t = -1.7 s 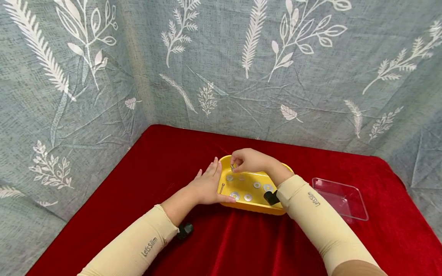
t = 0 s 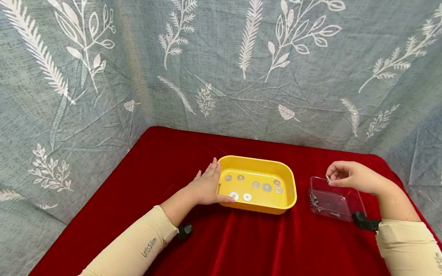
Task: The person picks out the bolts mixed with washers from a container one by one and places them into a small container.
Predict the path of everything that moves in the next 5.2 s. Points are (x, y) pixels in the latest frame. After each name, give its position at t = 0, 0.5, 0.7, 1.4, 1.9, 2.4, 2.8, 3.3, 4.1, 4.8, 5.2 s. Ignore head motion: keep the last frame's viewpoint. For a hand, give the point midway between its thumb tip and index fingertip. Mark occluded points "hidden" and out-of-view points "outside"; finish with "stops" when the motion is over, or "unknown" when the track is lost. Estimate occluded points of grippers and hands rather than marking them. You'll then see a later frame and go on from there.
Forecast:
small silver bolt: (328, 179) (336, 186) (315, 180) stops
right hand: (316, 180) (322, 187) (320, 186) (293, 170) (259, 162) (233, 166) (224, 172) (217, 180) (214, 182) (215, 179) (213, 183)

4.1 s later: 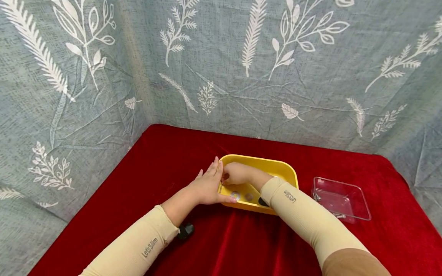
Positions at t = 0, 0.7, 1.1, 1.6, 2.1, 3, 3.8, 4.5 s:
small silver bolt: (222, 187) (222, 187) (222, 187) hidden hidden (234, 170) (285, 167) (321, 178)
right hand: (215, 181) (217, 178) (214, 182) (213, 186) (215, 184) (225, 172) (274, 169) (308, 180)

